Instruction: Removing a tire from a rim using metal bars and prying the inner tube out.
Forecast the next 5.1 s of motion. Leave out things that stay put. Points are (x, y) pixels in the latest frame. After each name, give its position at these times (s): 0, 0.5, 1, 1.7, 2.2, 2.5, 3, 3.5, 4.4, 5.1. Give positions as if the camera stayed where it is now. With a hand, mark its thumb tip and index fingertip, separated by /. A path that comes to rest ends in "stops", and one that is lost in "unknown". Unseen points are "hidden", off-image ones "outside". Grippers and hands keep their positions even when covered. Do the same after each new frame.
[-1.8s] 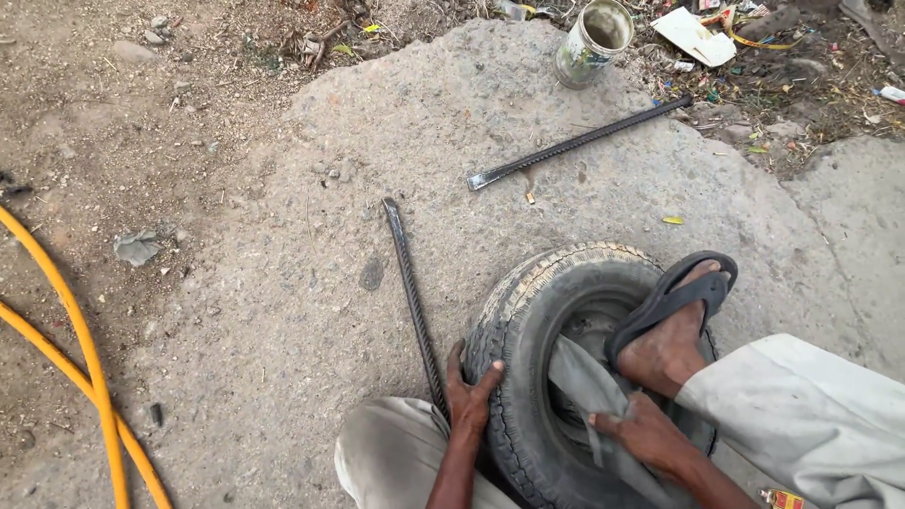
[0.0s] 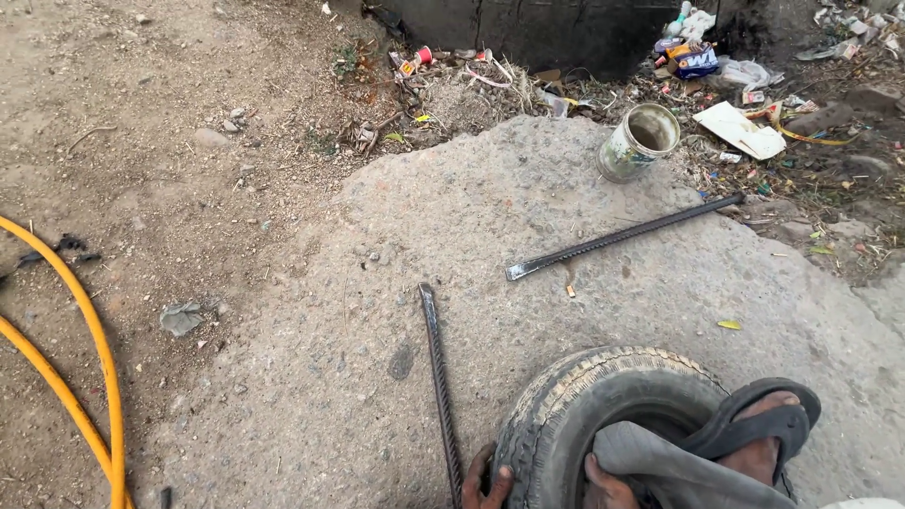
worn black tire on rim: (629, 452) (626, 453) (622, 454) (610, 478) (617, 495) (610, 478) (618, 484) (615, 486) (605, 497) (585, 486)
gray rubber inner tube: hidden hidden hidden (712, 491) outside (704, 498) outside (720, 487) (721, 495) (701, 482)

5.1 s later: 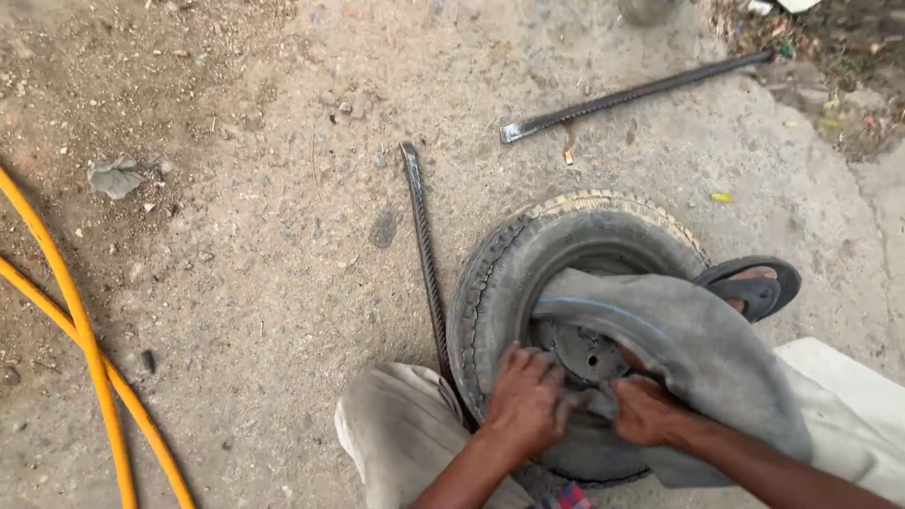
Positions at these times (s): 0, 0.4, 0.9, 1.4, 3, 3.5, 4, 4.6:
worn black tire on rim: (583, 339) (577, 328) (577, 333) (584, 327) hidden hidden (573, 279) (587, 314)
gray rubber inner tube: (693, 346) (670, 331) (668, 318) (681, 317) hidden hidden (666, 274) (668, 304)
left hand: (563, 395)/(545, 367) (594, 437)/(570, 402) (586, 448)/(562, 415) (543, 376)/(531, 356) unknown
right hand: (621, 419)/(626, 415) (599, 388)/(602, 376) (590, 359)/(595, 351) (592, 383)/(587, 361) unknown

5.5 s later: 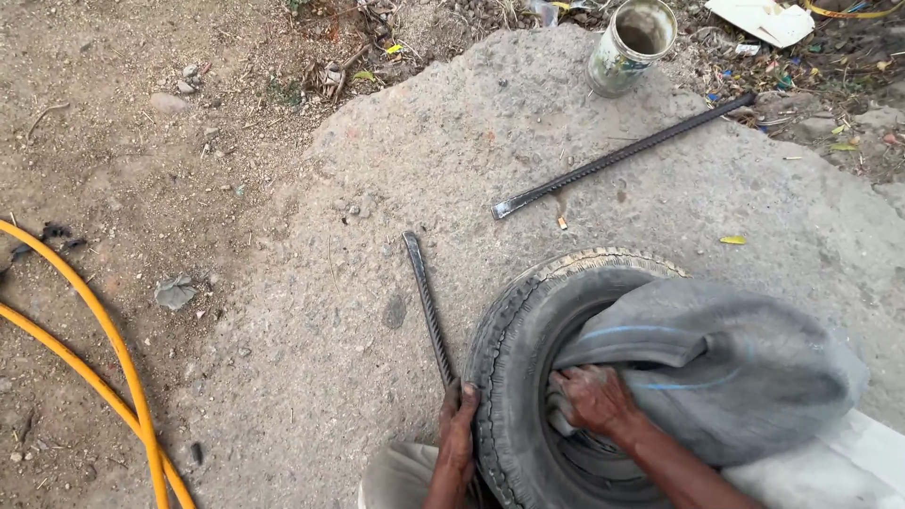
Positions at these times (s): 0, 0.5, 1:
worn black tire on rim: (591, 385) (592, 389) (645, 381)
left hand: (468, 385)/(462, 380) (490, 377)/(445, 360) (427, 381)/(402, 382)
right hand: (562, 407)/(554, 377) (560, 387)/(581, 381) (686, 300)/(751, 252)

